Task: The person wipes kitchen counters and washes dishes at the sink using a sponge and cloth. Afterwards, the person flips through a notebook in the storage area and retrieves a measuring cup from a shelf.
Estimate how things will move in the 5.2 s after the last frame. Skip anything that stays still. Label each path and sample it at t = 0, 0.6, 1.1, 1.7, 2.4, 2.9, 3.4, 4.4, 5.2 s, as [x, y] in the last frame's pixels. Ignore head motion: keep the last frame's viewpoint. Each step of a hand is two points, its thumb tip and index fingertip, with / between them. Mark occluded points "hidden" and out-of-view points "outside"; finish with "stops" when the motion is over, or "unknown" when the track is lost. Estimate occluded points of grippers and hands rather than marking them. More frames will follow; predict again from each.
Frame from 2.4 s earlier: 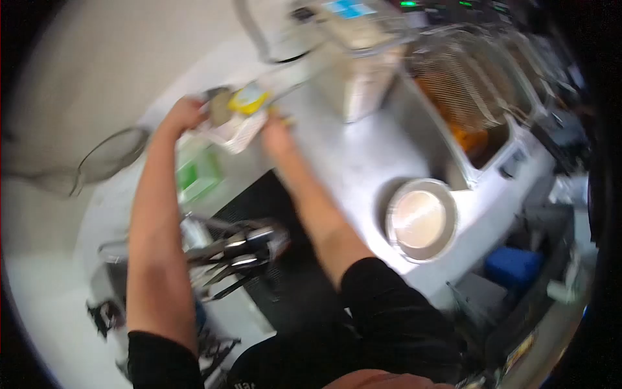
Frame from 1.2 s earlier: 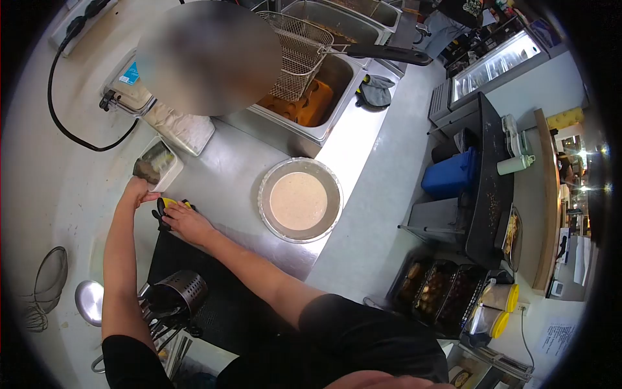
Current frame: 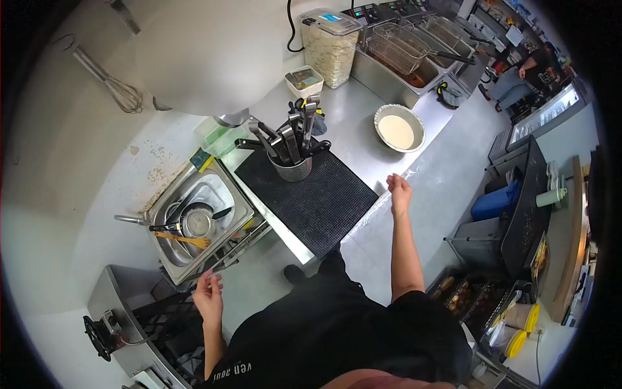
grey and yellow cloth: [315, 119] [315, 119] [315, 119] [315, 119] [309, 111] [278, 97] [260, 100] [262, 99] [203, 173]
perforated steel holder with utensils: [291, 159] [293, 160] [307, 147] [352, 104] [356, 84] stops
clear tub of green soap: [224, 139] [224, 139] [224, 139] [224, 139] [224, 139] [224, 139] [225, 132] [223, 133] [172, 182]
yellow and green sponge: [202, 159] [202, 159] [202, 159] [202, 159] [202, 159] [202, 159] [194, 159] [196, 172] [149, 228]
left hand: [214, 278]/[211, 272] [265, 169]/[248, 155] [302, 143]/[305, 141] [351, 103]/[345, 94] [259, 188]/[253, 179] [239, 175]/[230, 170] [196, 132]/[203, 138] [198, 138]/[206, 146] [151, 196]/[156, 200]
right hand: [397, 175]/[391, 174] [302, 182]/[314, 158] [313, 157]/[334, 138] [362, 103]/[373, 105] [323, 115]/[331, 105] [280, 107]/[279, 96] [258, 113]/[262, 101] [259, 109]/[261, 96] [202, 175]/[199, 173]

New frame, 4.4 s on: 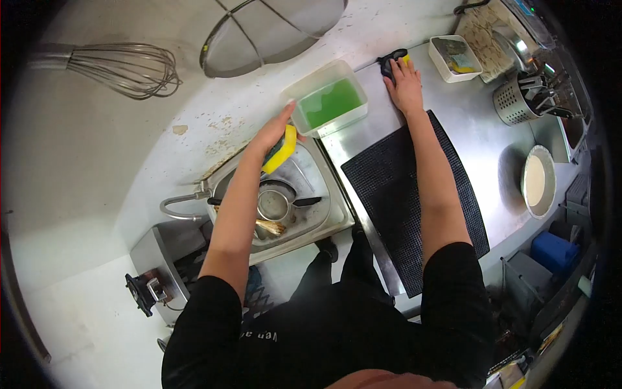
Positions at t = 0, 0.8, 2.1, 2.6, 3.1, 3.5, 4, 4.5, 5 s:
grey and yellow cloth: [395, 64] [288, 147] [345, 86] [420, 64] [344, 121] [454, 98] [456, 110] [409, 214] [366, 267]
clear tub of green soap: [327, 100] [242, 176] [243, 191] [276, 155] [306, 128] [321, 125] [342, 98] stops
yellow and green sponge: [280, 150] [208, 229] [211, 249] [226, 213] [245, 189] [266, 174] [301, 147] [290, 147] [291, 134]
left hand: [290, 110]/[301, 120] [211, 199]/[219, 203] [217, 218]/[224, 220] [240, 178]/[246, 187] [264, 154]/[270, 160] [284, 141]/[288, 149] [316, 112]/[318, 123] [296, 128]/[294, 124] [301, 148]/[285, 125]
right hand: [387, 77]/[393, 59] [287, 153]/[282, 148] [344, 104]/[342, 93] [412, 61]/[414, 51] [343, 115]/[338, 106] [465, 69]/[464, 84] [470, 93]/[464, 88] [416, 210]/[421, 198] [376, 251]/[372, 243]

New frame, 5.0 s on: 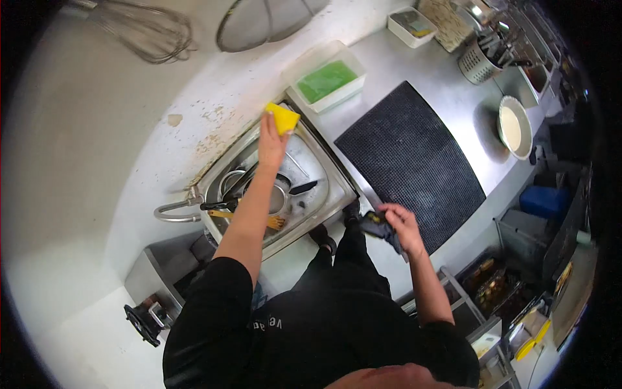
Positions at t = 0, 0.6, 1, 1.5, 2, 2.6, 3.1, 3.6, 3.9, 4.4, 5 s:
grey and yellow cloth: [381, 229] [375, 253] [425, 282] [428, 263] [440, 262] [494, 184] [331, 158] [479, 168] [336, 210] [430, 153] [487, 142]
black rubber mat: [412, 163] [412, 163] [420, 174] [431, 168] [442, 169] [504, 134] [486, 77] [468, 90] [485, 85] [491, 91] [484, 73]
left hand: [291, 132]/[274, 111] [291, 142]/[288, 120] [356, 164]/[347, 139] [364, 149]/[358, 122] [399, 206]/[415, 165] [486, 149]/[511, 142] [496, 91]/[492, 82] [488, 103]/[478, 86] [495, 103]/[483, 92] [490, 112]/[485, 104] [487, 85]/[477, 74]
right hand: [387, 211]/[380, 206] [376, 239]/[370, 237] [434, 259]/[425, 267] [436, 244]/[428, 252] [452, 243]/[444, 248] [504, 179]/[503, 173] [345, 173]/[335, 163] [475, 178]/[475, 167] [351, 208]/[349, 192] [424, 178]/[426, 168] [478, 157]/[483, 146]

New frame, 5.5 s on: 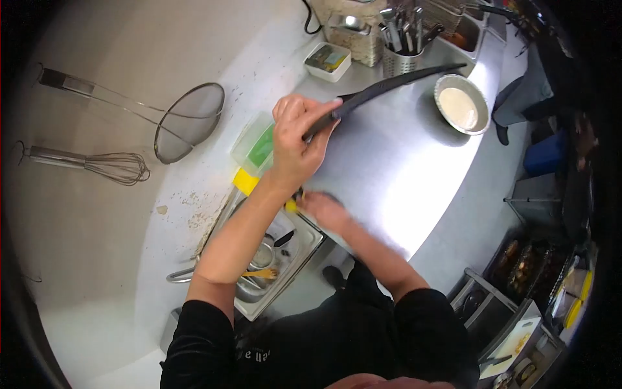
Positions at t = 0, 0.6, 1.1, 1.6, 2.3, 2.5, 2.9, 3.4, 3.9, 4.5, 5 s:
grey and yellow cloth: [294, 202] [348, 249] [370, 254] [357, 257] [351, 249] [328, 241] [267, 244] [223, 278] [235, 280] [222, 278] [218, 281]
black rubber mat: [364, 95] [387, 175] [383, 169] [376, 169] [351, 180] stops
left hand: [333, 124]/[336, 103] [376, 219]/[395, 198] [384, 226]/[401, 211] [385, 235]/[399, 214] [298, 176]/[277, 157] [271, 162]/[261, 153] [210, 247]/[202, 246] [206, 253]/[198, 251] [213, 273]/[218, 268] [213, 271]/[218, 269] [223, 285]/[211, 272]
right hand: [317, 204]/[304, 196] [357, 259]/[343, 246] [382, 267]/[373, 257] [364, 273]/[352, 266] [355, 265]/[342, 260] [342, 253]/[329, 249] [261, 236]/[263, 235] [216, 266]/[216, 267] [223, 263]/[225, 259] [211, 275]/[215, 273] [204, 274]/[199, 270]

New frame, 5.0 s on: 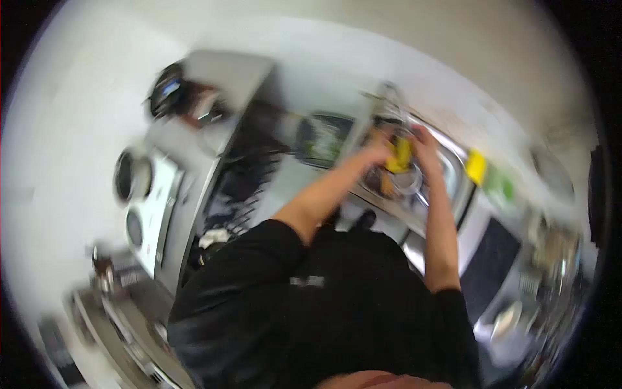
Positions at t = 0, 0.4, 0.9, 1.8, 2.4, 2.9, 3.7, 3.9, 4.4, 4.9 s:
grey and yellow cloth: [399, 153] [397, 146] [410, 143] [399, 153] [399, 164] [397, 170] [411, 146] [426, 148] [398, 147] [431, 166]
left hand: [400, 161]/[400, 136] [404, 163]/[401, 127] [409, 162]/[406, 149] [391, 131]/[403, 140] [422, 193]/[415, 186] [422, 194]/[430, 180] [414, 162]/[410, 148] [413, 153]/[407, 146] [382, 149]/[391, 149] [434, 157]/[432, 153]
right hand: [410, 138]/[410, 128] [412, 138]/[412, 126] [427, 136]/[428, 121] [408, 144]/[406, 140] [390, 157]/[387, 160] [392, 146]/[395, 152] [419, 137]/[417, 124] [444, 144]/[434, 142] [398, 143]/[396, 139] [428, 153]/[419, 148]

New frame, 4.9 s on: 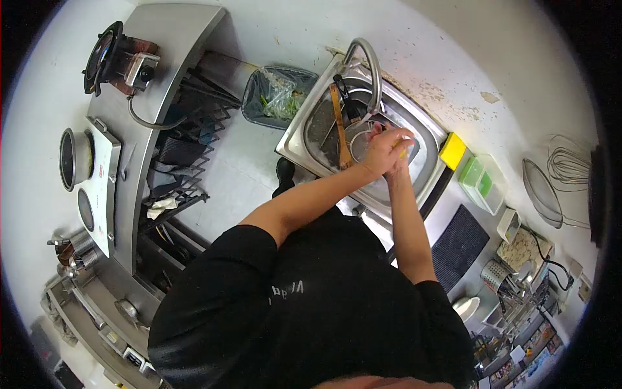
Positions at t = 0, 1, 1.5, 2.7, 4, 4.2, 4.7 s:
grey and yellow cloth: [401, 152] [331, 114] [293, 97] [184, 22] [184, 22] [184, 22] hidden
left hand: [407, 140]/[405, 134] [394, 196]/[397, 197] [313, 140]/[305, 136] [376, 82]/[376, 89] [372, 58]/[372, 64] [366, 85]/[363, 88] [376, 198]/[388, 201]
right hand: [399, 131]/[389, 123] [355, 138]/[358, 144] [372, 102]/[362, 108] [429, 169]/[432, 169] [380, 214]/[400, 205] [400, 249]/[414, 225] [323, 302]/[334, 300]

